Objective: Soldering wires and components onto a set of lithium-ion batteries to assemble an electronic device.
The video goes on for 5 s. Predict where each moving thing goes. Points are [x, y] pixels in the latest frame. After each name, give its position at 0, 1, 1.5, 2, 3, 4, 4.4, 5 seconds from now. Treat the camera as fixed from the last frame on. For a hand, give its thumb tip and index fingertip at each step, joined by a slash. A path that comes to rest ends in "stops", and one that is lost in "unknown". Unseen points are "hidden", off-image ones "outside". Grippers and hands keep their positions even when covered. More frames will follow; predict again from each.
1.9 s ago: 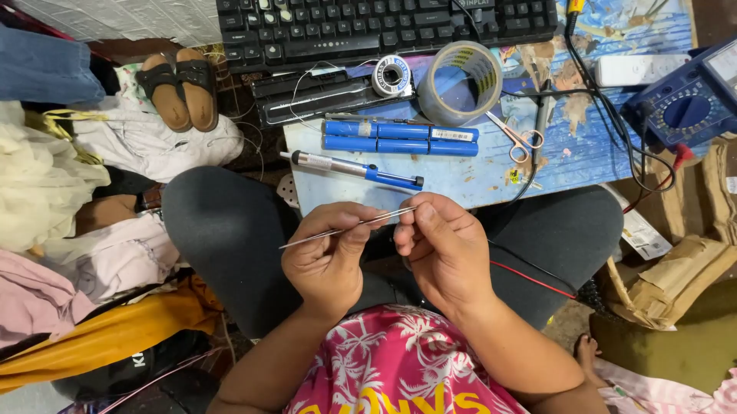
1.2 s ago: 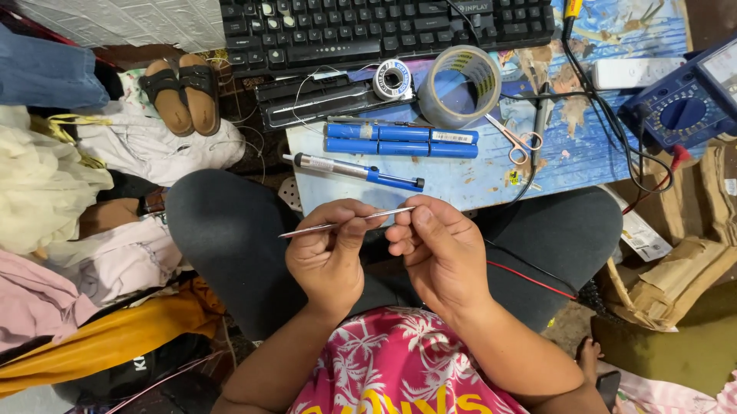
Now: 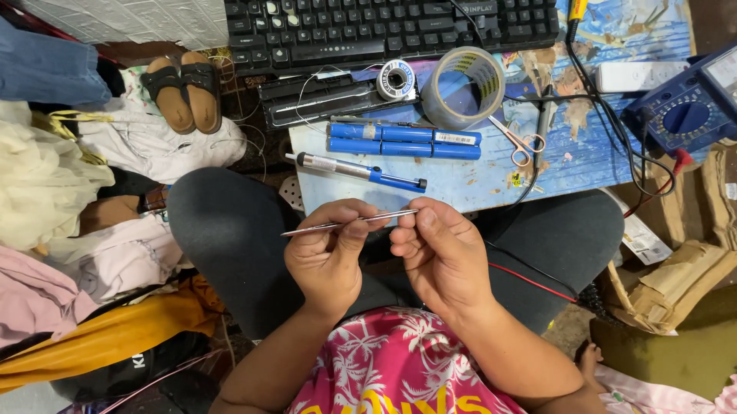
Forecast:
pink-handled metal tweezers: [349, 222] [350, 222] [344, 209] [322, 206] [311, 205] [347, 177] [370, 140] [406, 91]
blue lithium-ion battery pack with circuit board: [404, 139] [404, 139] [404, 139] [404, 139] [405, 140] [432, 136] [433, 128] [442, 127]
left hand: [361, 220]/[354, 215] [360, 218]/[353, 214] [351, 205]/[349, 199] [334, 203]/[329, 196] [323, 201]/[316, 195] [361, 172]/[353, 168] [386, 138]/[378, 132] [432, 87]/[425, 87]
right hand: [425, 218]/[413, 204] [423, 221]/[415, 203] [421, 221]/[414, 200] [465, 178]/[473, 169] [457, 160]/[476, 141] [485, 144]/[496, 130] [489, 140]/[498, 122] [488, 137]/[500, 118]

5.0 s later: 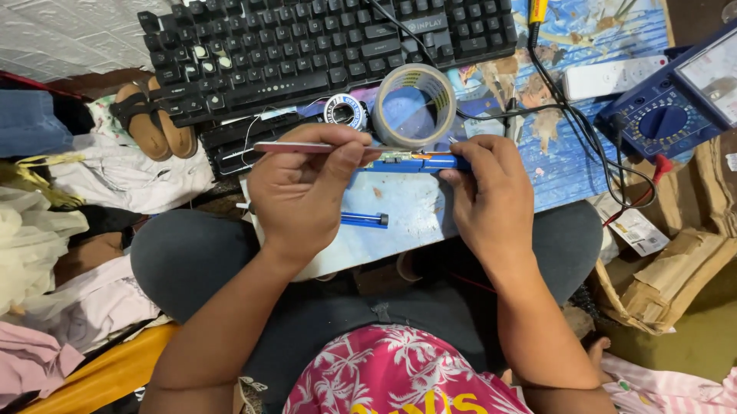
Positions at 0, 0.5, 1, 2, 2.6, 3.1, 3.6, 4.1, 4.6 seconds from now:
pink-handled metal tweezers: [332, 148] [345, 133] [349, 130] [362, 134] [357, 134] [352, 133] [354, 138] [356, 134] [359, 135]
yellow-handled soldering iron: [538, 9] [538, 9] [538, 9] [538, 9] [538, 9] [577, 33] [638, 70] [575, 167] [562, 188]
left hand: [359, 142]/[354, 140] [374, 127]/[371, 123] [380, 130]/[378, 123] [392, 134]/[391, 129] [386, 136]/[385, 138] [381, 134]/[380, 141] [382, 142]/[383, 139] [382, 139]/[384, 133] [385, 143]/[387, 132]
right hand: [444, 166]/[454, 146] [446, 158]/[451, 140] [447, 163]/[461, 138] [438, 157]/[439, 152] [542, 51]/[550, 47] outside [626, 132]/[631, 98] [589, 223]/[587, 190] [616, 211]/[579, 184]

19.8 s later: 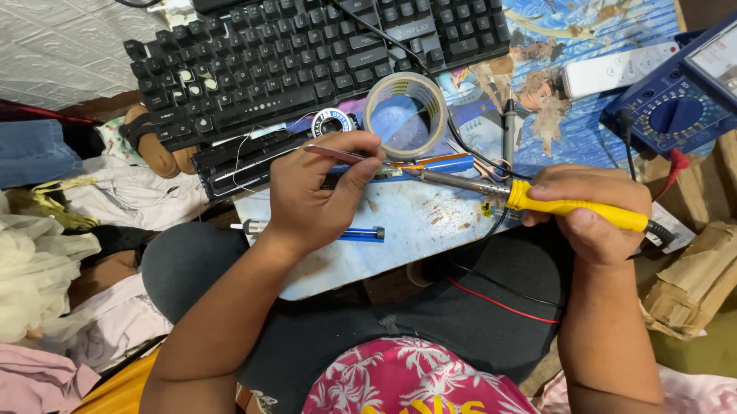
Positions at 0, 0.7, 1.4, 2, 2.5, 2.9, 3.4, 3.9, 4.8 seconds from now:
blue lithium-ion battery pack with circuit board: [398, 169] [398, 169] [398, 169] [398, 169] [398, 169] [398, 169] [398, 169] [401, 173] [401, 189]
yellow-handled soldering iron: [521, 195] [521, 195] [524, 196] [526, 197] [526, 197] [526, 197] [526, 197] [537, 197] [545, 199]
right hand: [574, 216]/[535, 190] [573, 216]/[535, 189] [578, 217]/[538, 191] [578, 218]/[540, 191] [579, 218]/[540, 192] [580, 219]/[539, 193] [579, 219]/[539, 192] [592, 219]/[553, 192] [600, 222]/[563, 193]

